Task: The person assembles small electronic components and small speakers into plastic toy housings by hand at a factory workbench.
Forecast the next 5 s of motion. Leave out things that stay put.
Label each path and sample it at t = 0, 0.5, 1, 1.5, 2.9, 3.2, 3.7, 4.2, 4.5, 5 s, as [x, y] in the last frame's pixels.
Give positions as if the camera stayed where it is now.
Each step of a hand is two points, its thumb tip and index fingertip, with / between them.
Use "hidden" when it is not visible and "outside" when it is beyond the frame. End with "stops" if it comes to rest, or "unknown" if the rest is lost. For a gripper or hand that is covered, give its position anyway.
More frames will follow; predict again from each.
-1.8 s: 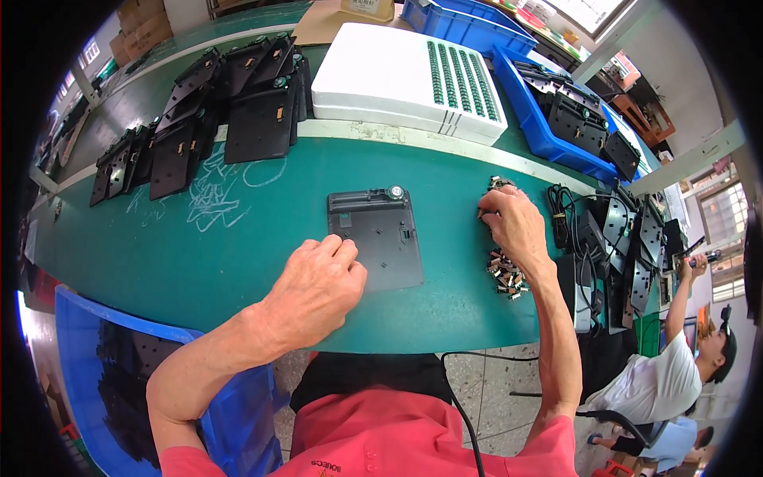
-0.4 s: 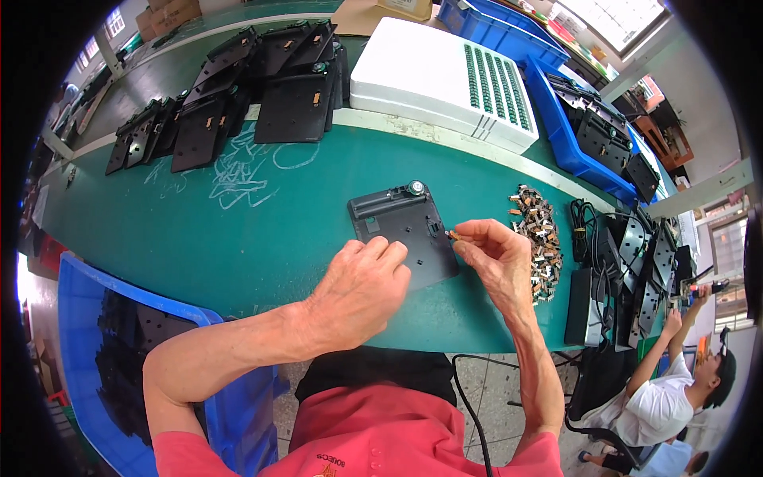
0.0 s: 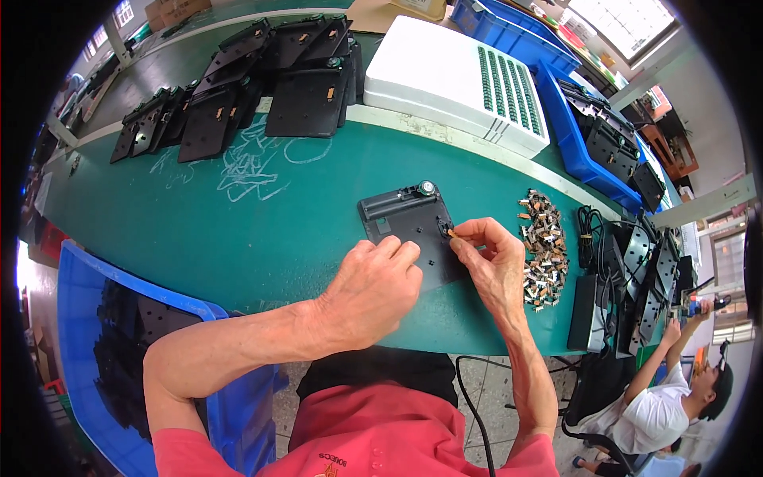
black plastic housing plate: [414, 236] [414, 235] [412, 239] [413, 237] [412, 236] [413, 236] [412, 236] [412, 230] [410, 228] [458, 231]
small brown and metal slide switch: [451, 233] [478, 228] [465, 228] [450, 227] [441, 224] [444, 223] [443, 224] [442, 217] [436, 211] [490, 210]
left hand: [397, 303]/[396, 285] [393, 304]/[393, 286] [391, 306]/[391, 289] [398, 302]/[395, 290] [395, 299]/[390, 290] [395, 299]/[392, 290] [392, 302]/[389, 293] [403, 291]/[392, 280] [404, 291]/[393, 276] [405, 269]/[411, 218]
right hand: [455, 241]/[456, 234] [497, 226]/[493, 218] [469, 236]/[472, 226] [456, 237]/[456, 223] [450, 233]/[451, 229] [450, 231]/[451, 230] [450, 230]/[454, 225] [466, 241]/[462, 237] [470, 255]/[460, 238] [513, 259]/[504, 241]

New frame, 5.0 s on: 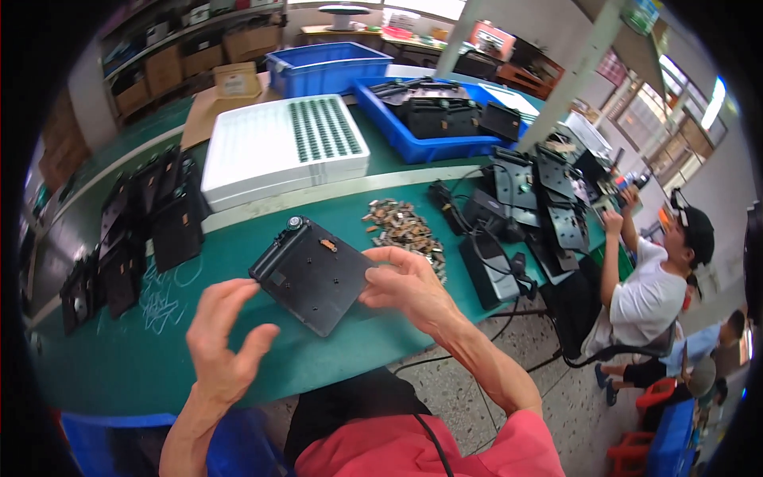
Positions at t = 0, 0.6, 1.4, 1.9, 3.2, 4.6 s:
black plastic housing plate: [312, 277] [556, 197] [598, 188] [578, 182] hidden hidden
small brown and metal slide switch: [328, 246] [573, 187] [611, 187] [590, 180] hidden hidden
left hand: [271, 329]/[252, 292] [282, 337]/[271, 312] [285, 363]/[277, 340] [280, 371]/[278, 346] [297, 372]/[287, 340] outside
right hand: [367, 272]/[359, 261] [592, 222]/[587, 211] [617, 207]/[616, 202] [594, 196]/[594, 194] [341, 267]/[329, 258] [309, 301]/[303, 300]

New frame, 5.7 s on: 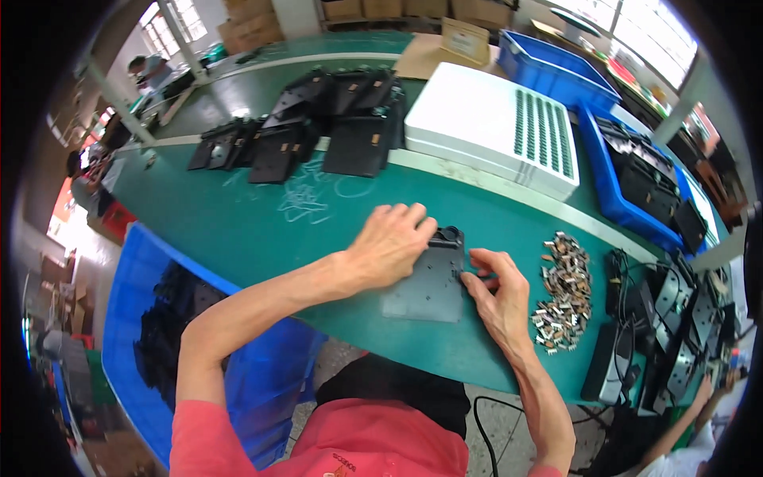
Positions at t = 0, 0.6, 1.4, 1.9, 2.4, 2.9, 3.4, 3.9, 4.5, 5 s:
left hand: [414, 250]/[423, 231] [415, 291]/[435, 261] [410, 293]/[433, 265] [410, 295]/[434, 265] [411, 295]/[435, 267] [412, 295]/[436, 267] stops
right hand: [465, 278]/[473, 253] [453, 294]/[459, 281] [526, 155]/[529, 158] [519, 166]/[534, 166] [523, 165]/[535, 168] [530, 165]/[530, 163] [524, 169]/[530, 165] [529, 166]/[530, 166] [523, 166]/[529, 167] [523, 164]/[528, 165]

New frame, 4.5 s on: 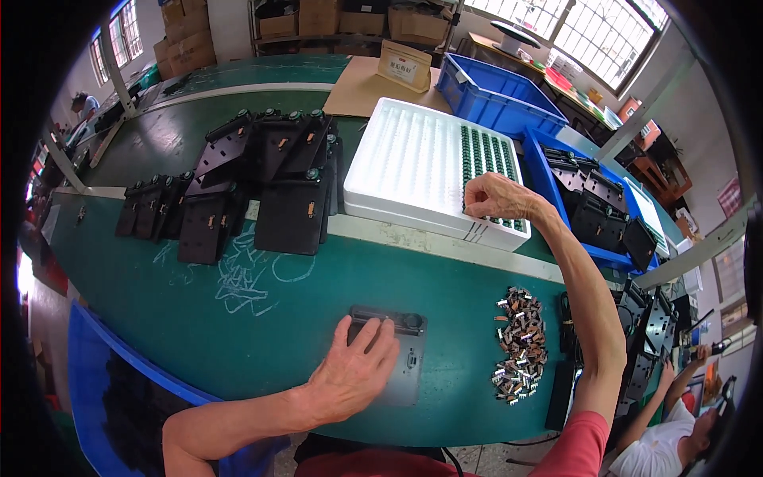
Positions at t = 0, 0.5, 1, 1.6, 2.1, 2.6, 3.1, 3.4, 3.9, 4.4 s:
black plastic housing plate: [386, 355] [388, 355] [386, 355] [386, 361] [381, 363] [384, 367] stops
small round green circuit board: hidden hidden [447, 198] [420, 322] [424, 327] [428, 322] [431, 332] [436, 331] [414, 326] [415, 331]
right hand: [471, 214]/[476, 213] [471, 213]/[476, 212] [452, 197]/[451, 202] [430, 327]/[418, 307] [419, 340]/[422, 319] [427, 330]/[431, 316] [433, 342]/[428, 323] [434, 342]/[438, 325] [407, 337]/[422, 323] [409, 345]/[423, 327]

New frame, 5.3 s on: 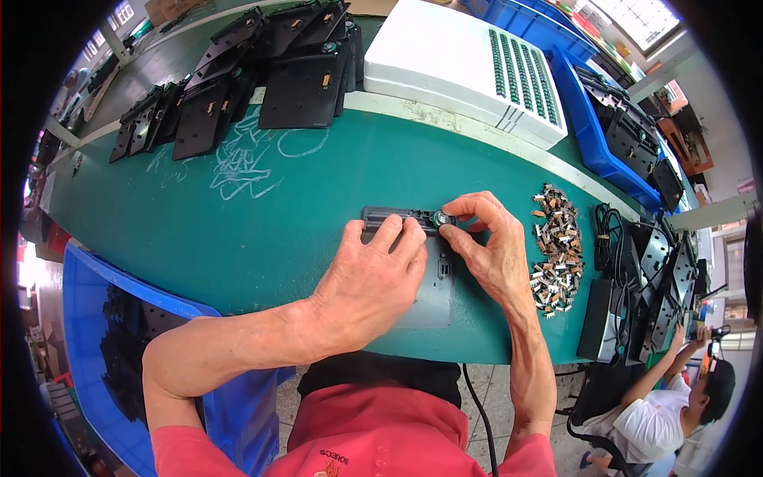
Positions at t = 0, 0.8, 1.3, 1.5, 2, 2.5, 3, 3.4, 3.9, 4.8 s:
right hand: [445, 231]/[449, 213] [448, 231]/[449, 212] [447, 231]/[449, 211] [449, 233]/[451, 211] [448, 223]/[448, 211] [446, 221]/[444, 213] [530, 218]/[528, 200] [531, 288]/[528, 280] [520, 277]/[520, 272] [491, 289]/[488, 274]

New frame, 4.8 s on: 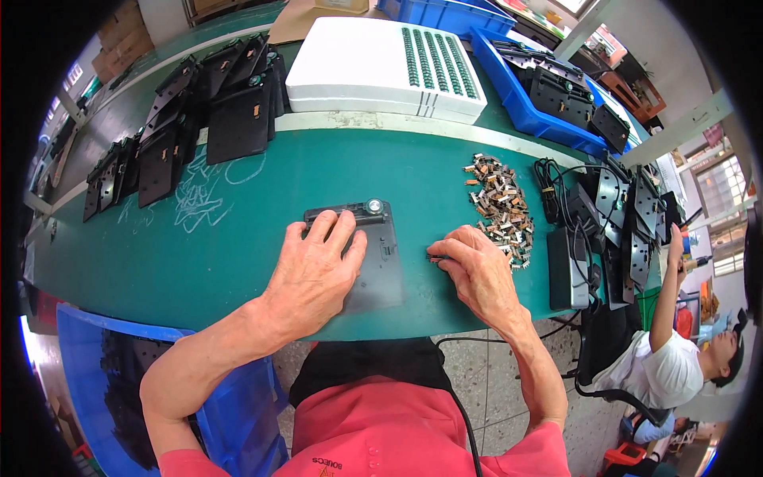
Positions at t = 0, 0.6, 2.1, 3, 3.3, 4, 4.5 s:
small brown and metal slide switch: [434, 259] [422, 254] [426, 262] [400, 255] [404, 255] [401, 256] [395, 240]
left hand: [344, 275]/[356, 237] [351, 272]/[359, 235] [347, 278]/[357, 245] [329, 263]/[349, 227] [328, 261]/[348, 231] [328, 256]/[350, 217] [314, 242]/[339, 199]
right hand: [443, 264]/[436, 250] [431, 257]/[420, 245] [429, 275]/[431, 253] [406, 268]/[407, 250] [406, 268]/[407, 251] [407, 269]/[408, 250] [419, 284]/[417, 254]

